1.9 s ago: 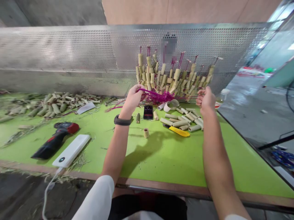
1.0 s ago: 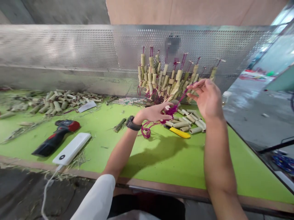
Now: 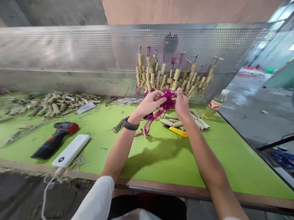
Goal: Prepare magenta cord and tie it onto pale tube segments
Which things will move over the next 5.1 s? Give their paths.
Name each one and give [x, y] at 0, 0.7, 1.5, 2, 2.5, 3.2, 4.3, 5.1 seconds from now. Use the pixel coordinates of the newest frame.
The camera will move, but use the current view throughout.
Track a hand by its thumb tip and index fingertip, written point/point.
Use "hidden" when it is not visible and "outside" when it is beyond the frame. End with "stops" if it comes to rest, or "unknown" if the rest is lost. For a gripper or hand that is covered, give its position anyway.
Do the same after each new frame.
tangled magenta cord bundle: [167, 100] [168, 99] [151, 85] [150, 93] [165, 97] [181, 91] [192, 89] [204, 88]
left hand: [168, 98]/[164, 99] [167, 95]/[164, 96] [146, 80]/[149, 79] [148, 85]/[147, 87] [162, 94]/[163, 94] [165, 104]/[166, 106] [171, 113]/[172, 105] [165, 97]/[164, 106]
right hand: [178, 85]/[171, 96] [169, 92]/[161, 95] [187, 88]/[181, 98] [184, 84]/[173, 91] [171, 87]/[163, 94] [189, 82]/[181, 88] [198, 79]/[194, 85] [210, 80]/[210, 83]

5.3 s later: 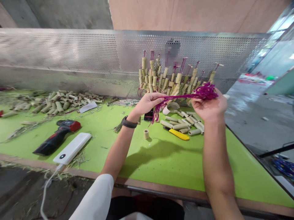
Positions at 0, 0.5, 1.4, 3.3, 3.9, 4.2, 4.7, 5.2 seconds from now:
tangled magenta cord bundle: [205, 92] [204, 93] [204, 94] [186, 102] [182, 104] [183, 103] [183, 101] [184, 108]
left hand: [165, 98]/[169, 99] [164, 99]/[167, 103] [166, 102]/[167, 104] [173, 103]/[173, 103] [154, 90]/[155, 92] [149, 86]/[149, 89] [150, 84]/[147, 88] [184, 114]/[181, 109]

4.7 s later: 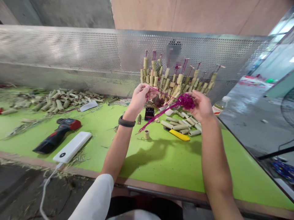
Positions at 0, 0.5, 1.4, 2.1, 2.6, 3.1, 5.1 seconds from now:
tangled magenta cord bundle: [185, 101] [185, 109] [177, 105] [200, 102] [192, 108] [179, 113] [183, 108]
left hand: [152, 84]/[148, 88] [185, 115]/[183, 110] [181, 103]/[174, 105] [138, 85]/[131, 87] [148, 100]/[149, 92] [175, 108]/[174, 106] [126, 78]/[121, 77]
right hand: [192, 88]/[186, 94] [186, 87]/[181, 96] [191, 89]/[182, 95] [212, 90]/[210, 96] [202, 85]/[194, 94] [186, 88]/[179, 100] [188, 89]/[183, 97]

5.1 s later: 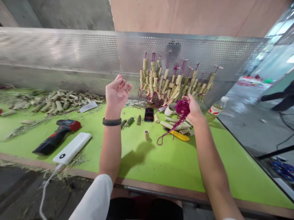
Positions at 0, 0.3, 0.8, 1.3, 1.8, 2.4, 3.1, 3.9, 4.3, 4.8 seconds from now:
tangled magenta cord bundle: [182, 109] [175, 114] [166, 106] [143, 93] [166, 105] [163, 105] [170, 108] [184, 104] [176, 114] [171, 111]
left hand: [125, 79]/[121, 78] [161, 100]/[162, 93] [164, 95]/[163, 99] [142, 83]/[141, 86] [171, 96]/[169, 99] [165, 91]/[162, 95] [173, 98]/[170, 101] [150, 88]/[145, 91] [178, 106]/[179, 101] [174, 99]/[173, 104]
right hand: [187, 89]/[182, 98] [178, 92]/[173, 101] [181, 90]/[178, 99] [190, 87]/[187, 96] [170, 93]/[166, 100] [179, 89]/[177, 98] [180, 90]/[172, 97] [203, 86]/[192, 94] [191, 86]/[183, 96] [188, 87]/[182, 98]

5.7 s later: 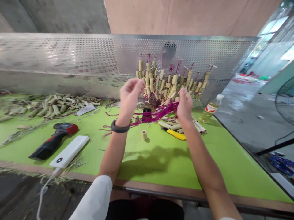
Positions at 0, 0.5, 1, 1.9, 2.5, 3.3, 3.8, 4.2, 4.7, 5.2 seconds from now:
tangled magenta cord bundle: [164, 111] [170, 110] [174, 116] [174, 105] [175, 102] [155, 105] [152, 113] [159, 111] [166, 104] [156, 101]
left hand: [142, 78]/[142, 83] [166, 106]/[168, 100] [177, 115]/[168, 121] [167, 106]/[162, 115] [155, 101]/[148, 108] [162, 97]/[159, 106] [162, 97]/[160, 105] [149, 87]/[154, 86] [117, 78]/[124, 81] [100, 81]/[108, 84]
right hand: [184, 87]/[176, 95] [188, 85]/[179, 96] [193, 83]/[184, 93] [212, 84]/[205, 91] [225, 89]/[218, 93] [176, 88]/[171, 97] [181, 84]/[176, 95] [197, 83]/[189, 92] [210, 94]/[210, 97] [214, 97]/[215, 97]

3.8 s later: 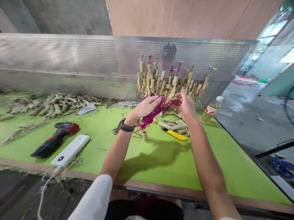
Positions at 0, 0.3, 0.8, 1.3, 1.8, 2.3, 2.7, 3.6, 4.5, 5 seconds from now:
tangled magenta cord bundle: [153, 114] [159, 112] [166, 104] [157, 102] [170, 134] [163, 135] [159, 104] [155, 100] [155, 103] [174, 133]
left hand: [163, 98]/[160, 106] [150, 88]/[155, 87] [119, 79]/[125, 82] [102, 81]/[109, 85] [137, 93]/[132, 89] [178, 125]/[172, 128] [161, 90]/[168, 90] [159, 87]/[171, 86] [157, 92]/[165, 86] [152, 109]/[157, 106]
right hand: [181, 86]/[177, 96] [197, 84]/[190, 94] [210, 95]/[210, 98] [213, 98]/[215, 99] [206, 85]/[207, 91] [192, 91]/[179, 94] [182, 90]/[174, 88] [157, 101]/[162, 96] [179, 88]/[180, 95] [196, 81]/[190, 91]

